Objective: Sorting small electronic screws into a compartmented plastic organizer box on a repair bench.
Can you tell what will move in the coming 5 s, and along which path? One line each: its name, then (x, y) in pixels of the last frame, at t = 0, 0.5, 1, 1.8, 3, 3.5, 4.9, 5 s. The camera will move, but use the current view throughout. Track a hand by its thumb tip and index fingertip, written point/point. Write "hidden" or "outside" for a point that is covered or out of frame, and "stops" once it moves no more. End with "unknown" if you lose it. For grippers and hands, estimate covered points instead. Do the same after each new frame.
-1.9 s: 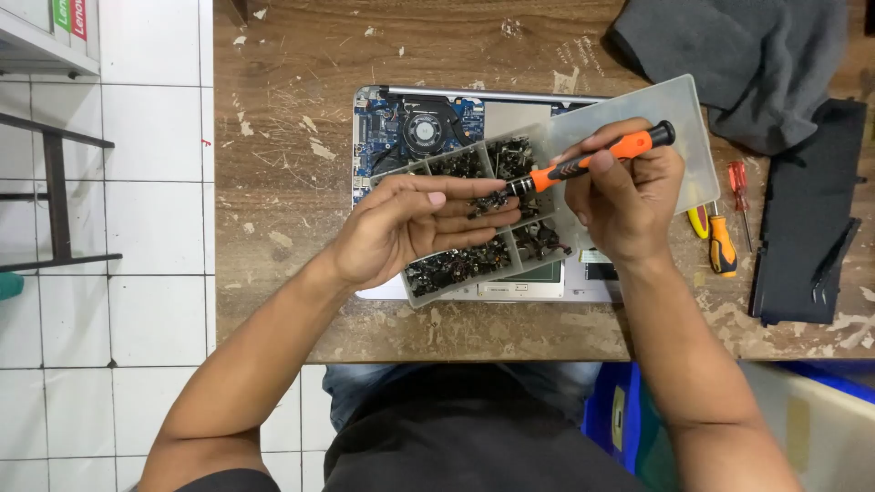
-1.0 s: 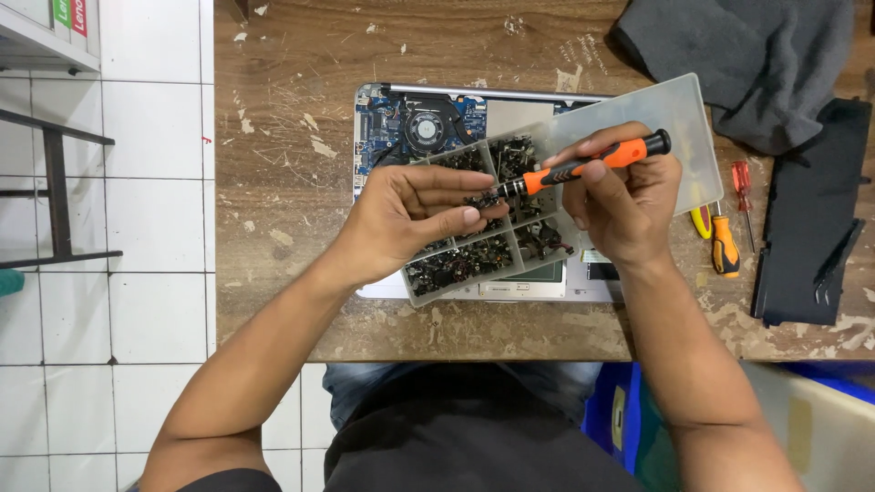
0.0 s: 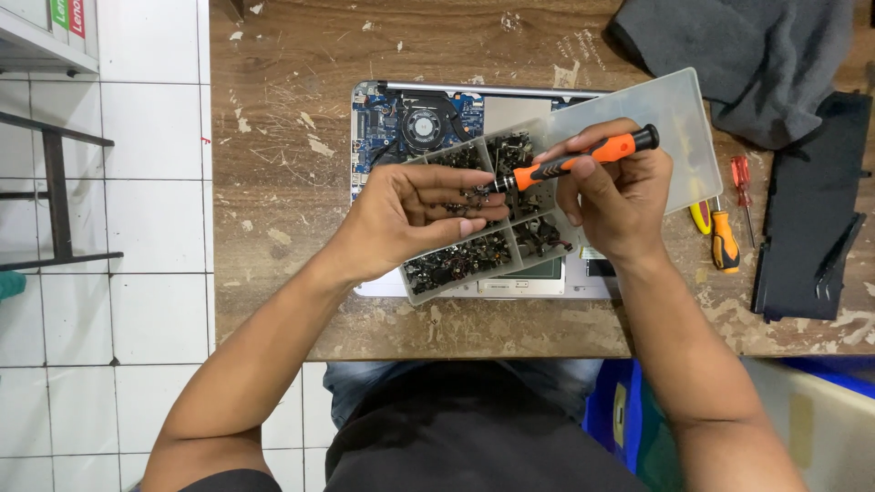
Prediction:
orange and black precision screwdriver: (566, 164) (554, 169) (558, 171) (567, 174) (545, 201) (545, 187) (496, 172) (500, 171)
left hand: (478, 230)/(496, 180) (430, 194)/(492, 177) (472, 206)/(489, 181) (482, 219)/(487, 199) (419, 210)/(467, 203) (395, 191)/(434, 202) (395, 162)/(432, 176) (395, 157)/(432, 167)
right hand: (584, 154)/(576, 147) (565, 162)/(561, 154) (571, 166)/(567, 154) (579, 173)/(577, 156) (526, 202)/(533, 191) (528, 188)/(532, 176) (480, 168)/(477, 161) (485, 169)/(487, 161)

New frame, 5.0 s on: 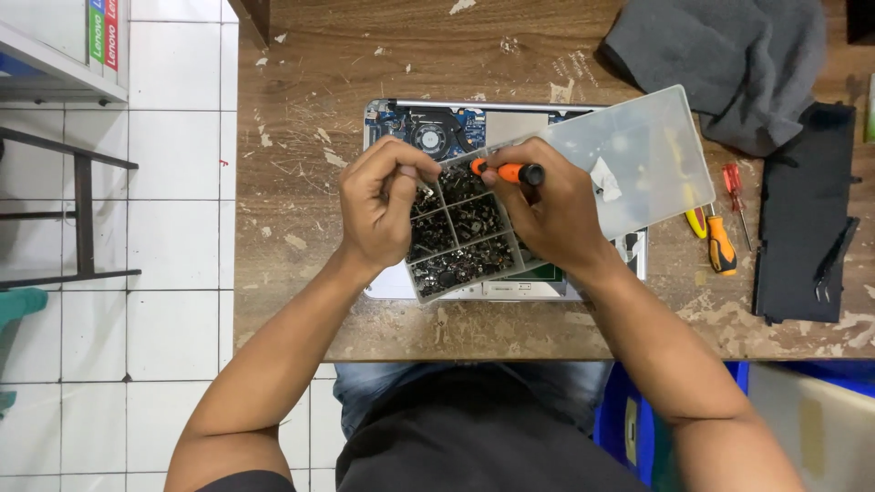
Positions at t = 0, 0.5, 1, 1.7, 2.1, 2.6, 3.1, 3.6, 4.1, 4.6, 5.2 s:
orange and black precision screwdriver: (502, 171) (554, 157) (552, 167) (562, 164) (561, 162) (560, 166) (560, 165) (558, 166) (557, 167) (561, 164) (548, 171)
left hand: (405, 156)/(439, 167) (426, 163)/(476, 131) (433, 165)/(504, 185) (444, 176)/(504, 193) (463, 219)/(503, 190) (478, 217)/(503, 198) (470, 226)/(504, 199) (471, 214)/(503, 196) (466, 206)/(504, 196) (474, 224)/(502, 200) (472, 202)/(506, 209)
right hand: (488, 170)/(489, 161) (563, 150)/(549, 151) (568, 152)/(555, 155) (575, 151)/(563, 152) (576, 147)/(564, 150) (573, 152)/(562, 154) (577, 151)/(564, 151) (573, 152)/(561, 154) (573, 151)/(561, 153) (574, 150)/(563, 152) (555, 159)/(548, 159)

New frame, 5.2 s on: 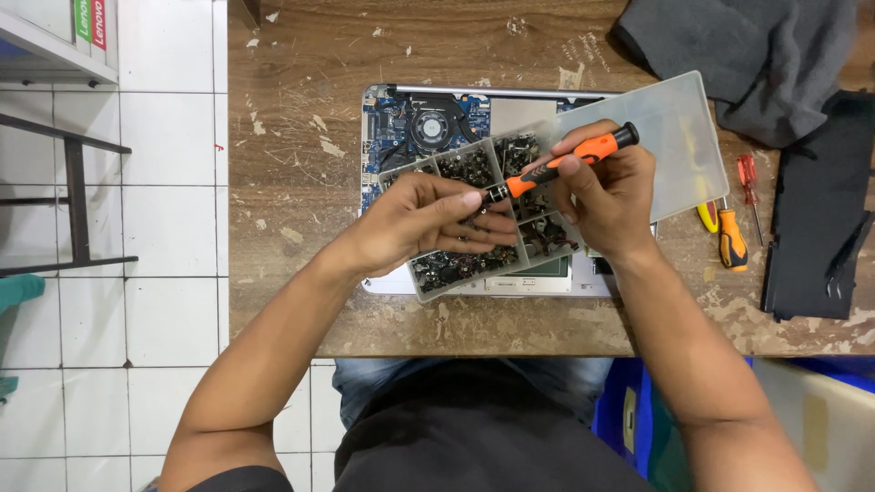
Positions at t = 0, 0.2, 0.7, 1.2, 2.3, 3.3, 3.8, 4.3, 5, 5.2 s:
orange and black precision screwdriver: (555, 167) (555, 170) (557, 169) (560, 184) (545, 188) (516, 211) (537, 215) (474, 246) (480, 218) (520, 186)
clump of small dark screws: (473, 209) (477, 208) (470, 213) (488, 225) hidden hidden hidden hidden hidden (459, 216)
left hand: (476, 202)/(511, 207) (483, 214)/(511, 224) (462, 184)/(508, 217) (492, 237)/(506, 255) (439, 280)/(475, 299) (418, 186)/(437, 213) (418, 185)/(437, 212) (417, 184)/(436, 212) (420, 182)/(437, 213) (420, 171)/(453, 197)
right hand: (563, 154)/(555, 154) (564, 158)/(556, 156) (569, 158)/(561, 155) (568, 171)/(560, 162) (526, 193)/(537, 178) (488, 216)/(489, 208) (509, 219)/(513, 211) (453, 254)/(451, 247) (464, 228)/(461, 219) (514, 179)/(511, 175)

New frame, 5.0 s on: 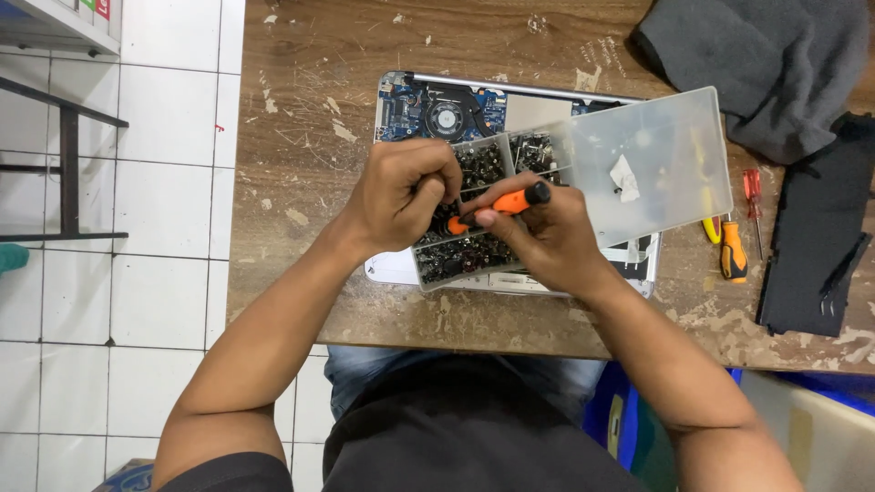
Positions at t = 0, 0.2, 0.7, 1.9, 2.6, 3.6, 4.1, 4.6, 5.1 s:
orange and black precision screwdriver: (495, 209) (537, 180) (568, 161) (588, 155) (575, 163) (567, 181) (607, 168) (551, 200) (529, 207)
clump of small dark screws: hidden (473, 207) (484, 192) (498, 192) (489, 201) (493, 212) hidden hidden hidden
left hand: (437, 170)/(451, 202) (440, 158)/(470, 187) (441, 137)/(521, 162) (473, 168)/(520, 201) (477, 172)/(521, 198) (496, 208)/(505, 238) (483, 227)/(491, 241) (480, 247)/(485, 254) (489, 232)/(459, 249)
right hand: (478, 219)/(476, 209) (532, 172)/(528, 170) (589, 147)/(575, 144) (610, 140)/(594, 139) (595, 151)/(582, 149) (574, 168)/(569, 161) (624, 156)/(620, 151) (525, 196)/(534, 193) (507, 205)/(513, 199)

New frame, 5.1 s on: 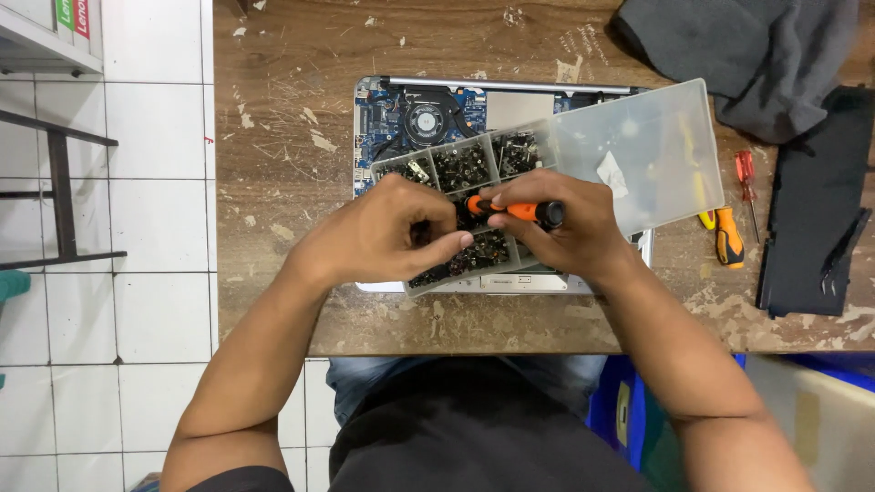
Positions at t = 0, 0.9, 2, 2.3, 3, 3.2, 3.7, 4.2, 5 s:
orange and black precision screwdriver: (510, 210) (515, 229) (518, 210) (507, 217) (571, 171) (586, 165) (595, 160) (593, 163) (575, 168)
left hand: (471, 239)/(443, 257) (462, 244)/(458, 255) (425, 190)/(459, 206) (422, 185)/(455, 199) (426, 170)/(514, 186) (424, 171)/(508, 191) (430, 173)/(503, 198) (437, 180)/(500, 207) (443, 183)/(502, 210)
right hand: (488, 210)/(493, 203) (488, 228)/(492, 223) (492, 211)/(493, 203) (483, 220)/(483, 212) (593, 159)/(581, 150) (610, 153)/(596, 145) (626, 147)/(610, 140) (621, 150)/(608, 141) (596, 159)/(587, 149)

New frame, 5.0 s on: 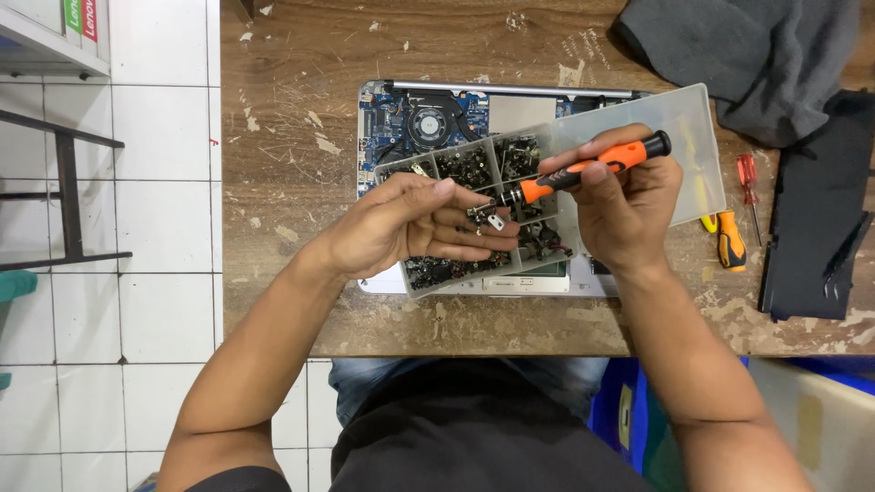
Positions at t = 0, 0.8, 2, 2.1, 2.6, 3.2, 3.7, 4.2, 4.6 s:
orange and black precision screwdriver: (576, 171) (555, 190) (526, 221) (519, 221) (519, 220) (508, 224) (570, 177) (585, 170) (597, 165)
clump of small dark screws: (484, 215) (476, 233) hidden hidden hidden hidden (482, 212) stops
left hand: (445, 185)/(503, 212) (482, 236)/(496, 237) (442, 246)/(450, 241) (444, 247)/(452, 242) (448, 268)/(462, 247) (452, 228)/(465, 213) (449, 184)/(499, 156) (447, 179)/(512, 198) (443, 175)/(508, 195)
right hand: (596, 162)/(588, 151) (558, 185)/(558, 172) (502, 222)/(505, 217) (496, 224)/(495, 219) (495, 220)/(494, 215) (491, 227)/(492, 219) (578, 170)/(574, 162) (604, 157)/(593, 149) (620, 151)/(608, 143)

